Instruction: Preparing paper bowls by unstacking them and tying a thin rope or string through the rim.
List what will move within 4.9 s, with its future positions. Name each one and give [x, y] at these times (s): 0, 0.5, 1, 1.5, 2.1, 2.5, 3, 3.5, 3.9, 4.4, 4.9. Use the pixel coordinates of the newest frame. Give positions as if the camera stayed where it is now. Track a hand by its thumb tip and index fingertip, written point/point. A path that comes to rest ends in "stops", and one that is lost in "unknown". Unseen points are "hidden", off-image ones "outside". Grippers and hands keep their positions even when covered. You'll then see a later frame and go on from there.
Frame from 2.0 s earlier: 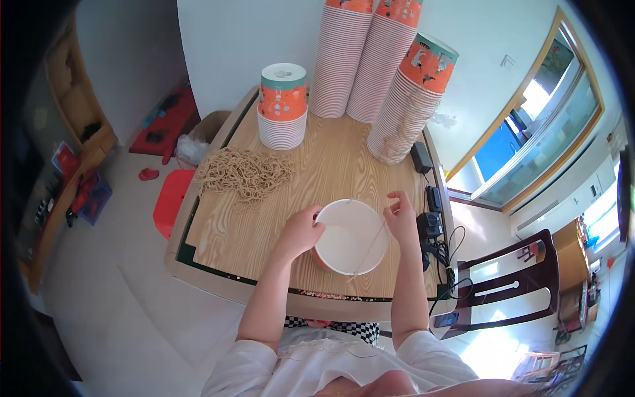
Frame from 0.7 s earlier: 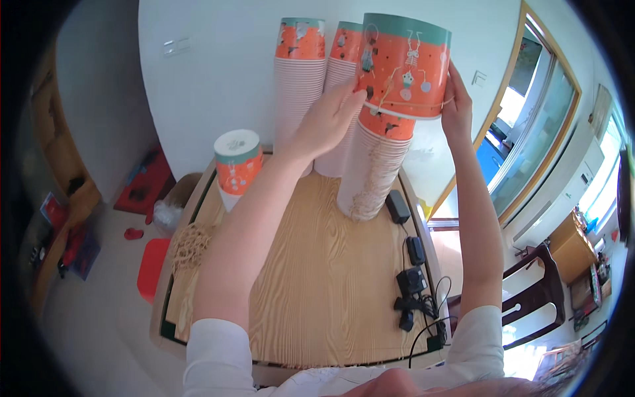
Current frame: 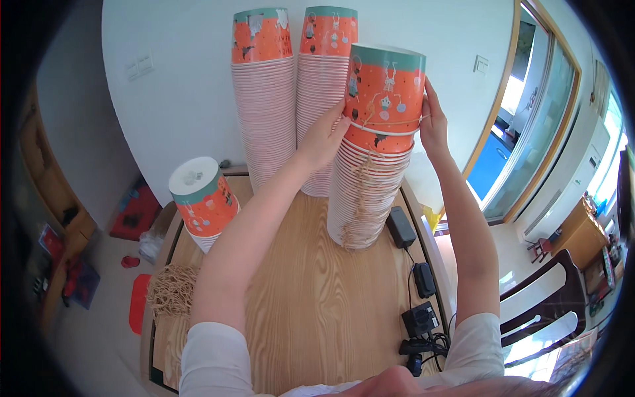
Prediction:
orange and green paper bowl with string handle: [386, 89] [386, 101] [382, 101] [383, 101] [387, 101] [383, 96] [383, 96] [382, 95] [379, 101] stops
left hand: [347, 119]/[344, 101] [350, 145]/[343, 117] [354, 156]/[356, 139] [356, 133]/[352, 118] [357, 145]/[347, 116] [373, 148]/[373, 138] unknown
right hand: [426, 100]/[425, 79] [421, 119]/[425, 92] [422, 138]/[424, 115] [411, 124]/[420, 104] [414, 122]/[426, 101] [393, 145]/[391, 135] [388, 142]/[389, 133] [389, 138]/[390, 130] [267, 181]/[258, 168] [249, 206]/[249, 205] [246, 201]/[247, 205]

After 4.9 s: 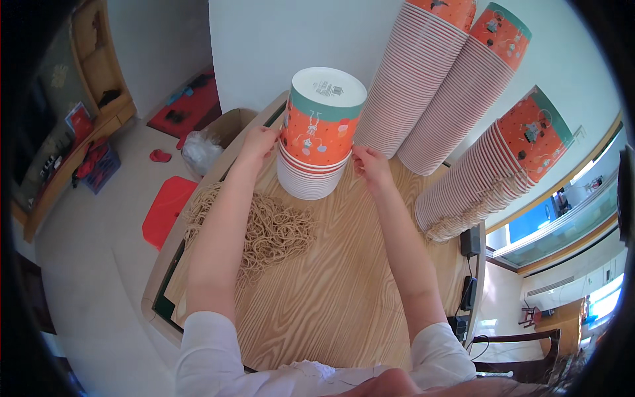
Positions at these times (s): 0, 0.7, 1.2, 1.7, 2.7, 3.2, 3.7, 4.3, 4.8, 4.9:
orange and green paper bowl: [322, 116] [324, 100] [350, 78] [380, 228] [402, 319] stops
piece of thin tan string: hidden hidden hidden hidden [315, 236] [368, 250] [376, 251] [364, 248] [363, 254] [366, 256]
left hand: [278, 131]/[277, 136] [275, 113]/[274, 119] [286, 90]/[286, 90] [310, 177]/[320, 170] [333, 231]/[333, 226] [363, 248]/[362, 243] [373, 251]/[375, 248] [341, 233]/[341, 227] [350, 243]/[345, 240] [350, 243]/[346, 240]
right hand: [354, 146]/[353, 151] [357, 133]/[357, 139] [377, 117]/[372, 117] [416, 201]/[421, 199] [405, 257]/[407, 254] [388, 255]/[389, 247] [379, 254]/[380, 249] [393, 249]/[393, 250] [383, 260]/[376, 263] [391, 256]/[384, 257]

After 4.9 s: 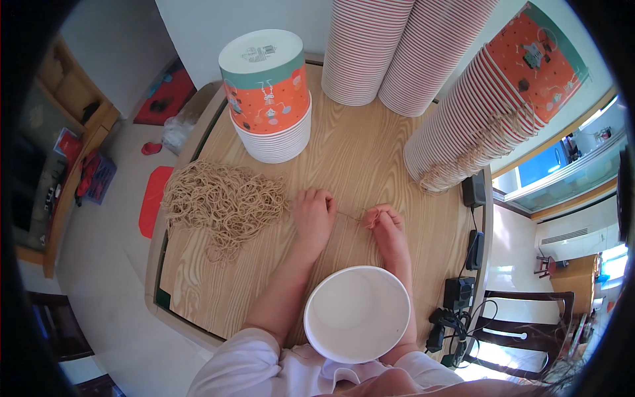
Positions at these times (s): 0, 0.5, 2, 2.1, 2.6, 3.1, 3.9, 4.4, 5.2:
orange and green paper bowl: [357, 315] [357, 315] [357, 315] [357, 315] [357, 315] [357, 315] [349, 259] [348, 257] [348, 263]
piece of thin tan string: [349, 216] [310, 212] [375, 240] [378, 242] [379, 245] [379, 244] [371, 225] [370, 216] [369, 206]
left hand: [332, 203]/[327, 200] [194, 185]/[201, 192] [365, 242]/[363, 240] [368, 245]/[367, 242] [374, 253]/[370, 245] [372, 249]/[371, 242] [364, 229]/[363, 224] [364, 219]/[362, 217] [363, 214]/[364, 197]
right hand: [377, 214]/[369, 215] [405, 210]/[403, 203] [395, 243]/[400, 223] [389, 247]/[393, 229] [389, 250]/[392, 242] [387, 250]/[393, 243] [407, 235]/[403, 213] [405, 234]/[401, 213] [401, 243]/[398, 218]

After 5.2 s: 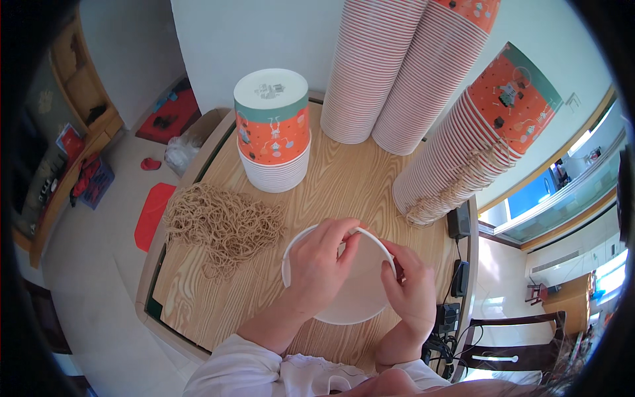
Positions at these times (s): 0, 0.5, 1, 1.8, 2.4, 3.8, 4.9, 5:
orange and green paper bowl: [340, 274] [356, 242] [358, 265] [350, 317] [362, 318] [361, 315] [359, 309] [357, 315]
piece of thin tan string: [359, 231] [372, 248] [379, 258] [365, 271] [374, 269] [376, 268] [370, 263] [370, 267]
left hand: [354, 238]/[355, 224] [359, 251]/[361, 240] [371, 265]/[374, 253] [358, 272]/[352, 271] [363, 266]/[365, 263] [367, 272]/[372, 268] [359, 254]/[359, 261] [358, 257]/[358, 263]
right hand: [387, 266]/[385, 244] [388, 262]/[392, 248] [389, 263]/[393, 255] [370, 270]/[371, 267] [376, 249]/[373, 256] [374, 250]/[373, 256] [371, 264]/[372, 268] [372, 269]/[373, 271]

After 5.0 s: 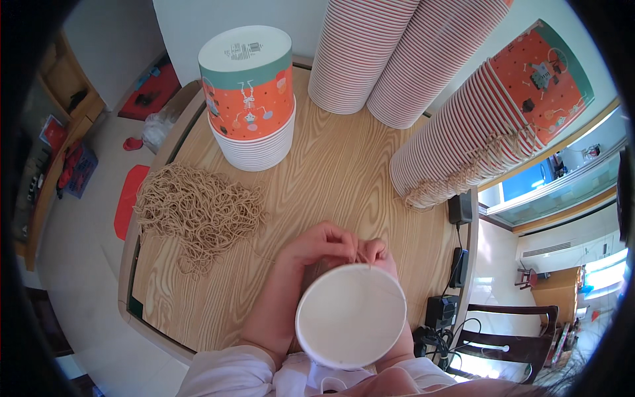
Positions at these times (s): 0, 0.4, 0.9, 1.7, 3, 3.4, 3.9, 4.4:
orange and green paper bowl: [350, 316] [346, 332] stops

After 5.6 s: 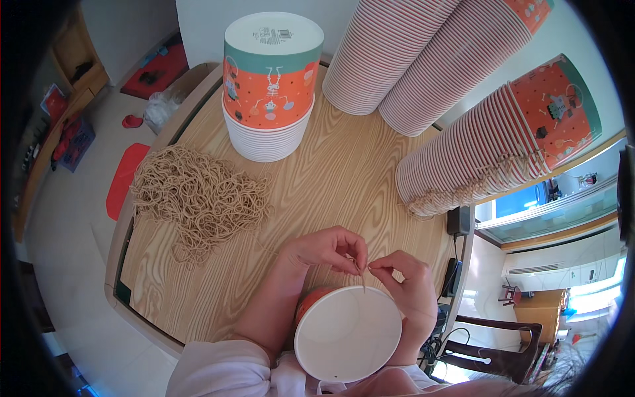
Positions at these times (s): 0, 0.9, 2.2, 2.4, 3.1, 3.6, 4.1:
left hand: [352, 274]/[357, 266] [365, 272]/[364, 276] [348, 280]/[361, 272] [349, 279]/[358, 273] [354, 276]/[359, 278] [356, 274]/[363, 275] [359, 278]/[361, 278]

